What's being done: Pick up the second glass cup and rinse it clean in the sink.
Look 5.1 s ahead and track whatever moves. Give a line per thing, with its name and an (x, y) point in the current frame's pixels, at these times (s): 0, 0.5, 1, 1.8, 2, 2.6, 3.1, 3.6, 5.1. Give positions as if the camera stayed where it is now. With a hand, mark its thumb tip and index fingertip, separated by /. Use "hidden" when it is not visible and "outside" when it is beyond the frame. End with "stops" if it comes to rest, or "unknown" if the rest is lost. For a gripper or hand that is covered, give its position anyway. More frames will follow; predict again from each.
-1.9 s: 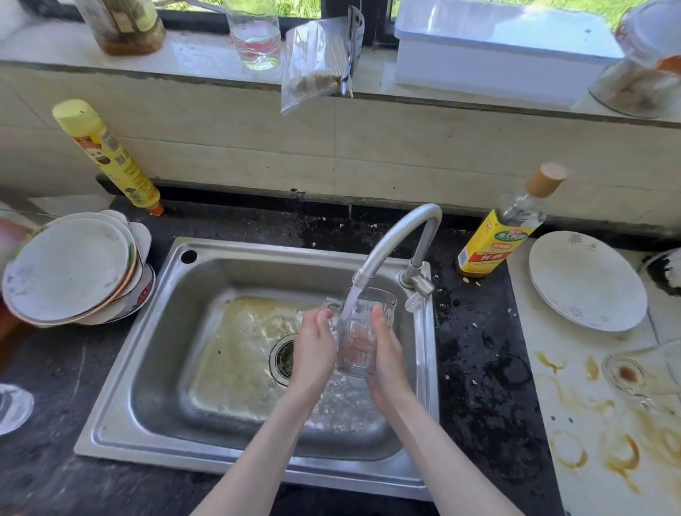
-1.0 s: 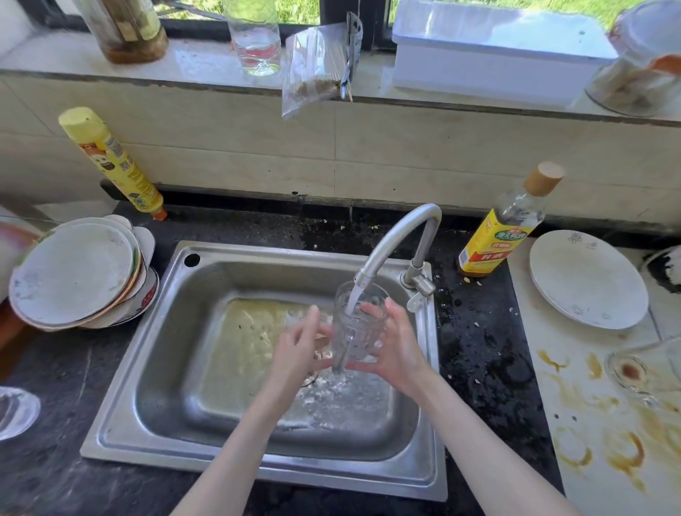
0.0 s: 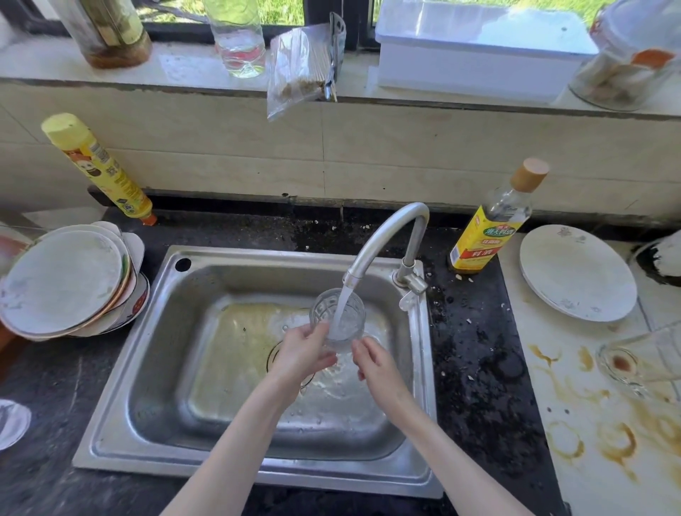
patterned glass mug: (337, 318) (338, 327) (324, 330) (333, 354) (329, 359) (351, 349) (358, 346) (353, 330) (348, 338)
left hand: (328, 322)/(337, 330) (303, 325)/(320, 321) (337, 359)/(332, 358) (350, 362)/(359, 353) (344, 352)/(367, 353) (356, 343)/(356, 348) (368, 381)/(359, 371) (365, 364)/(354, 358) (379, 355)/(374, 366)
right hand: (349, 340)/(349, 358) (357, 340)/(366, 361) (351, 338)/(366, 360) (377, 324)/(331, 335) (350, 335)/(327, 338) (365, 331)/(342, 340) (363, 336)/(348, 344) (356, 323)/(345, 332) (366, 316)/(346, 340)

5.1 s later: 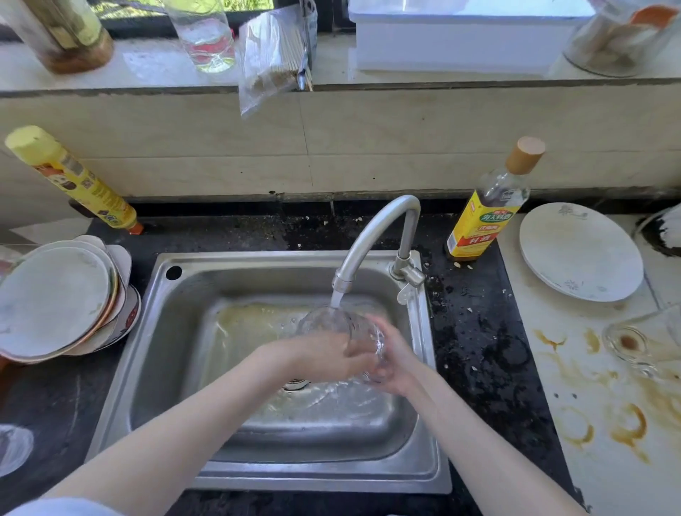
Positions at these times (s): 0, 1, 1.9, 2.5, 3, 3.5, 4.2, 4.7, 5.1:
patterned glass mug: (344, 340) (355, 326) (353, 335) (347, 333) (340, 339) (327, 348) (350, 339) (348, 336) (340, 326)
left hand: (376, 357)/(373, 367) (369, 331)/(362, 339) (368, 361)/(368, 350) (358, 339)/(363, 328) (352, 349)/(356, 359) (380, 357)/(357, 385) (361, 369)/(341, 296) (364, 362)/(345, 306) (358, 352)/(330, 296)
right hand: (362, 315)/(342, 342) (379, 313)/(348, 321) (361, 314)/(334, 330) (380, 312)/(335, 331) (355, 325)/(338, 332) (353, 338)/(342, 365) (371, 335)/(341, 358) (381, 313)/(373, 313) (395, 299)/(390, 295)

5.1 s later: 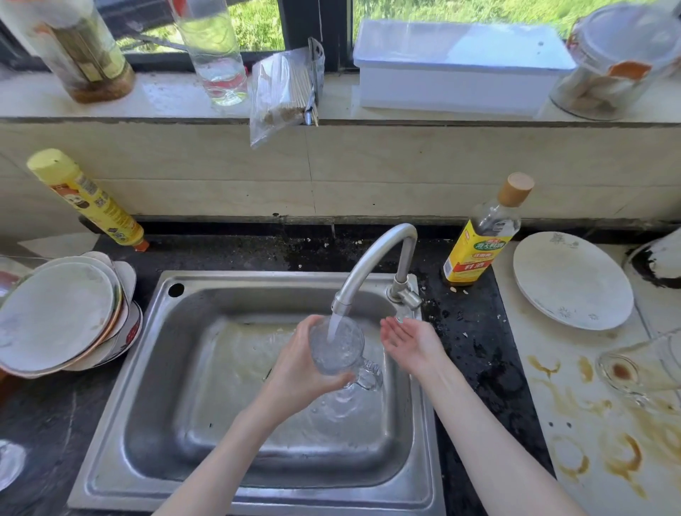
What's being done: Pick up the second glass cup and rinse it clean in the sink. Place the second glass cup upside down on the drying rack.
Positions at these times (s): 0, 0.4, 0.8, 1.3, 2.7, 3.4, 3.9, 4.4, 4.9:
patterned glass mug: (338, 348) (345, 323) (339, 342) (344, 364) outside hidden hidden hidden hidden
metal faucet handle: (408, 307) (412, 288) (412, 294) stops
left hand: (355, 375)/(329, 317) (363, 348)/(333, 289) (364, 366)/(325, 316) (344, 394)/(315, 352) outside unknown
right hand: (393, 322)/(388, 317) (422, 289)/(404, 288) (382, 347)/(360, 379) (371, 367)/(367, 369) outside unknown

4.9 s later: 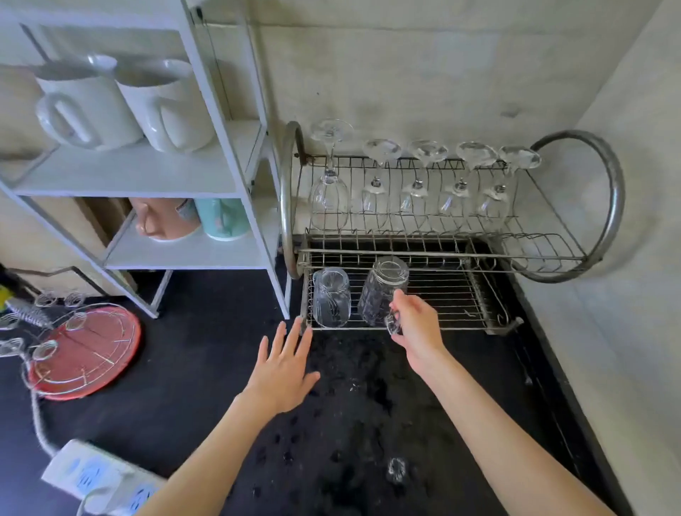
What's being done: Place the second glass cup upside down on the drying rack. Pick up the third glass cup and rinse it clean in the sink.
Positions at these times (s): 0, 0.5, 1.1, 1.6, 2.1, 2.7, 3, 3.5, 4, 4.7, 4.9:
left hand: (318, 365)/(306, 320) (320, 352)/(306, 309) (310, 452)/(286, 408) outside unknown
right hand: (395, 291)/(389, 307) (381, 291)/(375, 307) (337, 394)/(346, 346) outside unknown

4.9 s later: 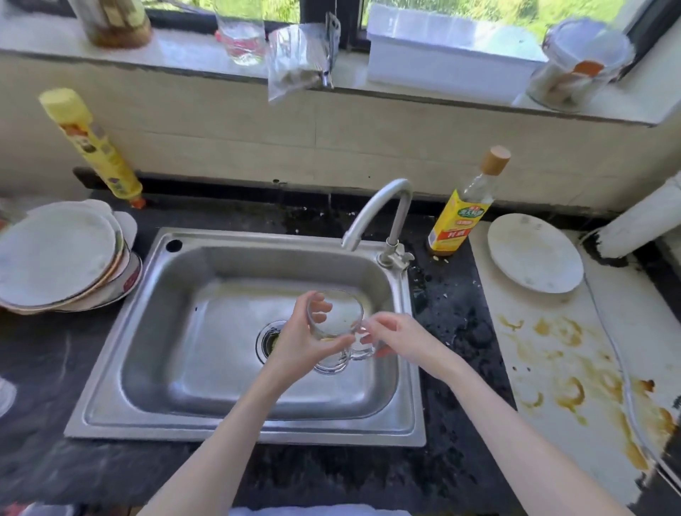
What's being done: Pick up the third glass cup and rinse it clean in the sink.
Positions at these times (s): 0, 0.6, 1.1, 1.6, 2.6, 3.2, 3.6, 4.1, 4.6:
tall smooth glass mug: (334, 329) (336, 321) (332, 317) (331, 332) (322, 327) (330, 302) (329, 305) (325, 309) (305, 298)
left hand: (359, 340)/(327, 297) (350, 326)/(330, 288) (348, 321)/(326, 281) (348, 278)/(331, 295) (319, 267)/(331, 295) (327, 278)/(338, 282) (323, 285)/(341, 282) (318, 289)/(337, 296) (292, 276)/(320, 286)
right hand: (361, 321)/(353, 328) (392, 283)/(395, 263) (383, 299)/(387, 275) (356, 292)/(348, 299) (346, 291)/(334, 316) (347, 268)/(353, 260) (323, 259)/(338, 240) (359, 276)/(354, 286) (340, 286)/(326, 281)

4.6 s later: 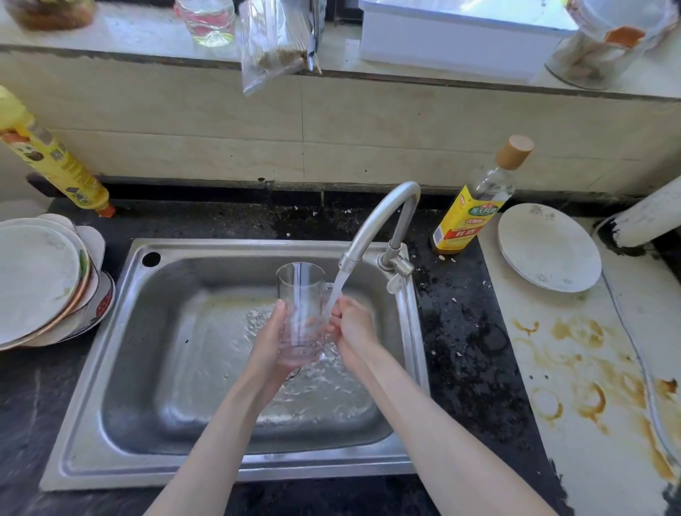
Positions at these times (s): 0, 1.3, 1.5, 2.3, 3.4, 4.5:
tall smooth glass mug: (301, 314) (331, 325) (337, 325) (333, 336) (335, 342) (332, 307)
left hand: (284, 300)/(317, 306) (322, 292)/(306, 270) (337, 311)/(322, 280) (292, 290)/(306, 309) (338, 323)/(316, 279) (342, 318)/(350, 296)
right hand: (340, 303)/(324, 298) (341, 290)/(309, 289) (354, 291)/(311, 303) (326, 316)/(325, 319) (346, 308)/(317, 328) (356, 313)/(361, 328)

